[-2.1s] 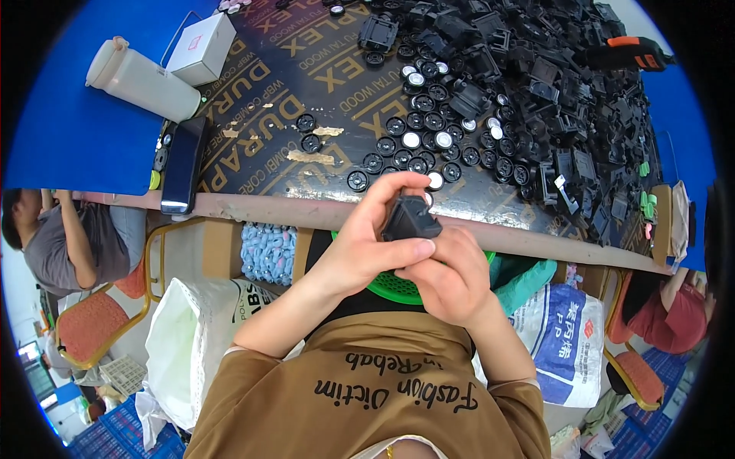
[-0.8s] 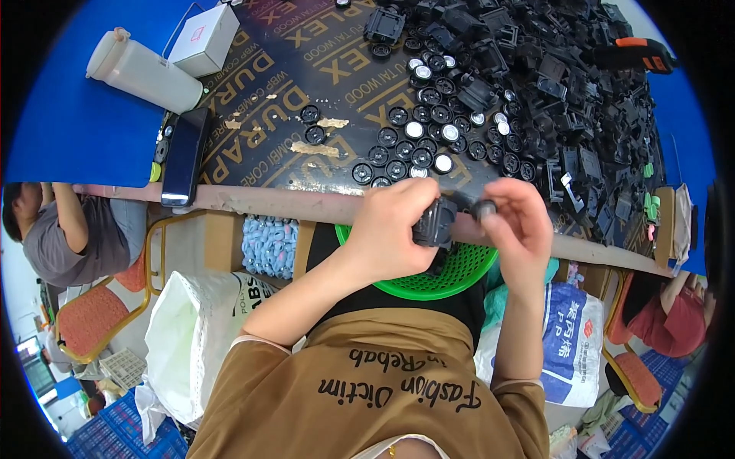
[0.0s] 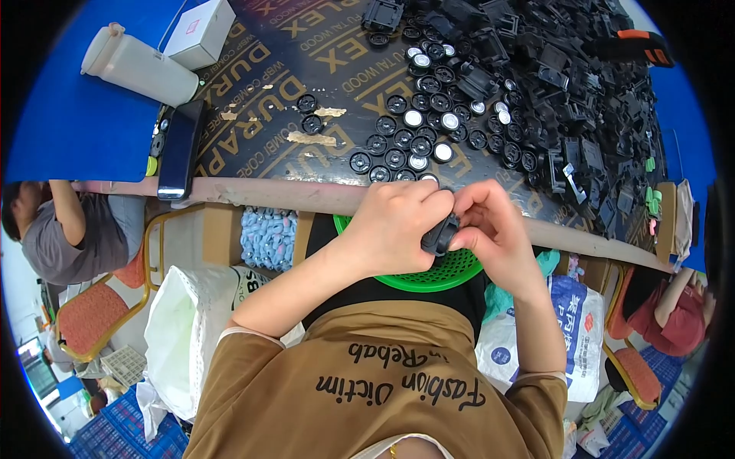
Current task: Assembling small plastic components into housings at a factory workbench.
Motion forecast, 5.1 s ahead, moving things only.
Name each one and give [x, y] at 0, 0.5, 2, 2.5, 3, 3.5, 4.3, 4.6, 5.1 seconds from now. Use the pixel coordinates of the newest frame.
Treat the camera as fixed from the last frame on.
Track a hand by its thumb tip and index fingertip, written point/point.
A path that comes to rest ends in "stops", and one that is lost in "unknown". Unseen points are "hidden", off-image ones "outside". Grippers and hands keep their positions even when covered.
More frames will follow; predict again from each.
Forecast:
black plastic toy chassis: [477, 81] [477, 81] [461, 215] [462, 230] [397, 154] [457, 163] [444, 221] [425, 245] hidden
small black toy wheel: hidden hidden [474, 240] [471, 260] [375, 121] [430, 132] [420, 194] hidden hidden
small black toy wheel: hidden hidden hidden hidden [436, 151] [464, 216] hidden hidden hidden
left hand: [444, 235]/[439, 215] [424, 285]/[462, 257] [413, 213]/[450, 212] [429, 247]/[449, 235] [386, 141]/[376, 93] [437, 149]/[444, 118] [448, 216]/[443, 176] [396, 271]/[430, 261] [428, 25]/[449, 16]
right hand: [450, 238]/[456, 205] [477, 153]/[480, 126] [475, 247]/[488, 218] [470, 267]/[470, 234] [455, 169]/[444, 145] [448, 226]/[471, 206] [453, 250]/[465, 209] [513, 195]/[511, 176] [494, 171]/[494, 150]

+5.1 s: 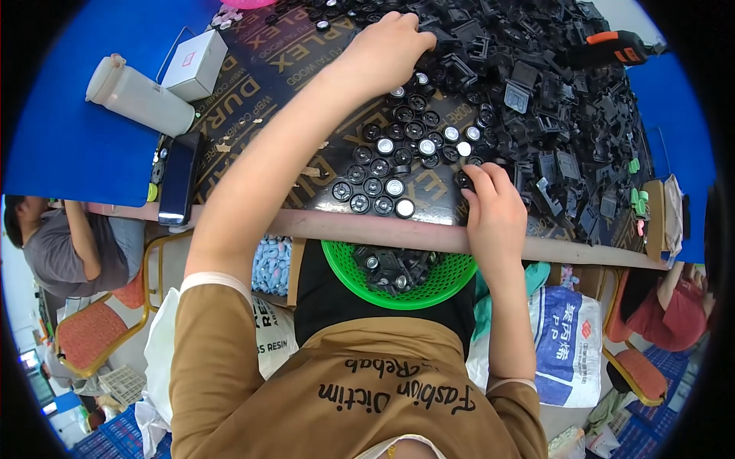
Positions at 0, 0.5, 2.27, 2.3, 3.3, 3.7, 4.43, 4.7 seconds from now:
black plastic toy chassis: hidden [395, 27] [452, 256] [451, 257] [416, 186] [436, 202] [408, 261] [409, 270]
small black toy wheel: hidden hidden [466, 271] [465, 272] [409, 155] [415, 172] [409, 251] hidden
small black toy wheel: hidden hidden [500, 246] [494, 248] [472, 232] [440, 249] hidden hidden
left hand: [407, 54]/[427, 43] [394, 30]/[399, 14] [435, 267]/[431, 248] [437, 270]/[428, 248] [402, 172]/[415, 143] [417, 181]/[429, 161] [407, 268]/[421, 239] [383, 298]/[425, 293]
right hand: [473, 191]/[472, 171] [482, 189]/[474, 168] [457, 289]/[473, 250] [456, 290]/[471, 248] [461, 241]/[469, 223] [436, 248]/[454, 236] [442, 264]/[443, 245] [492, 206]/[495, 184]

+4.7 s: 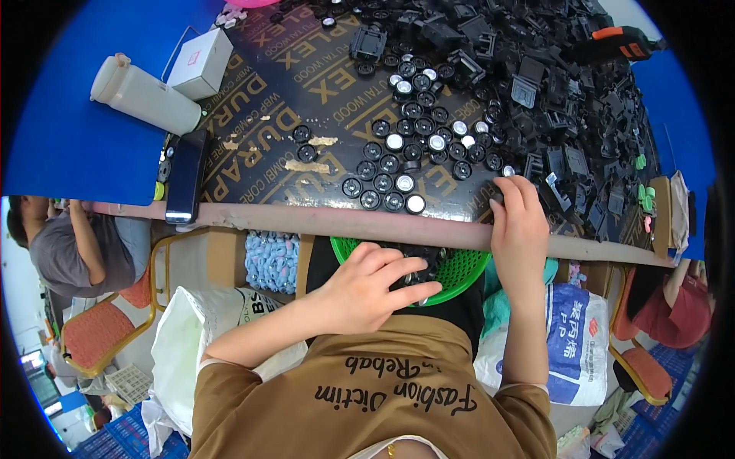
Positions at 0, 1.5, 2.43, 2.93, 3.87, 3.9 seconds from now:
black plastic toy chassis: [367, 42] [445, 229] [452, 250] [383, 195] [420, 164] [422, 165]
small black toy wheel: [494, 192] [463, 251] [463, 263] [386, 173] [392, 144] [394, 146]
small black toy wheel: hidden hidden hidden [455, 169] [454, 190] [456, 193]
left hand: [392, 295]/[434, 290] [407, 215]/[424, 207] [445, 241]/[442, 240] [392, 190]/[382, 162] [403, 143]/[408, 122] [408, 145]/[412, 124]
right hand: [500, 202]/[503, 180] [454, 262]/[473, 229] [447, 278]/[455, 229] [462, 179]/[457, 163] [451, 197]/[463, 175] [448, 202]/[461, 180]

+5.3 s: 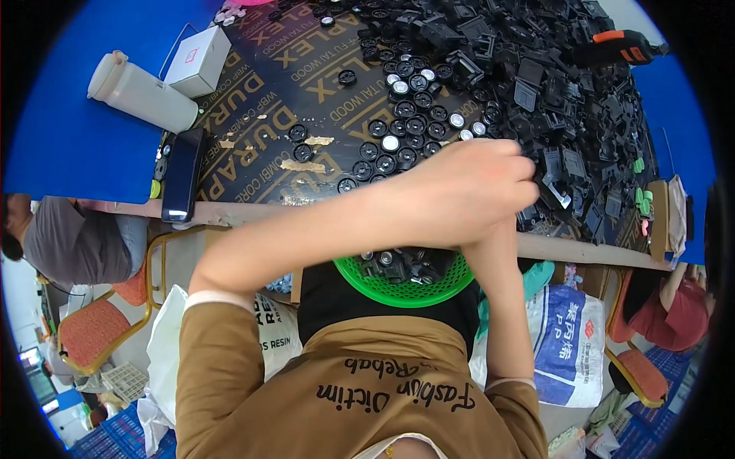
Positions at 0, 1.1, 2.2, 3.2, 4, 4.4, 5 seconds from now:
black plastic toy chassis: hidden [455, 237] [462, 261] [473, 275] [469, 285] [438, 201] [426, 153]
small black toy wheel: hidden [476, 260] [477, 270] [488, 290] [462, 228] [450, 204] [420, 123]
left hand: [503, 213]/[509, 201] [404, 231]/[437, 223] [422, 256]/[442, 247] [434, 265]/[453, 246] [436, 274]/[446, 254] [415, 211]/[421, 191] [420, 158]/[417, 106]
right hand: [461, 205]/[458, 186] [466, 275]/[479, 244] [469, 280]/[481, 223] [486, 317]/[490, 274] [461, 313]/[472, 252] [470, 227]/[477, 203] [472, 231]/[482, 214]

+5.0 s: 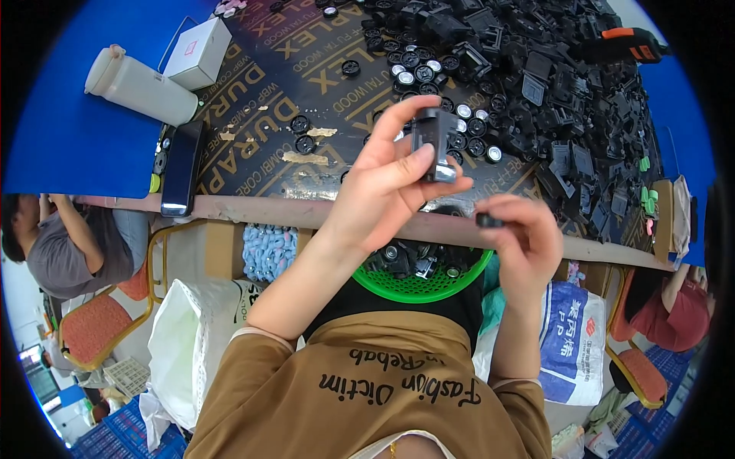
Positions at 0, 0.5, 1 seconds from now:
black plastic toy chassis: [434, 146] [469, 182] [455, 217]
small black toy wheel: [427, 115] [453, 144] [442, 181]
small black toy wheel: [489, 219] [463, 234] [456, 262]
left hand: [428, 150]/[425, 98] [451, 167]/[456, 119] [451, 208]/[443, 152]
right hand: [479, 226]/[490, 209] [454, 239]/[478, 234] [449, 249]/[475, 231]

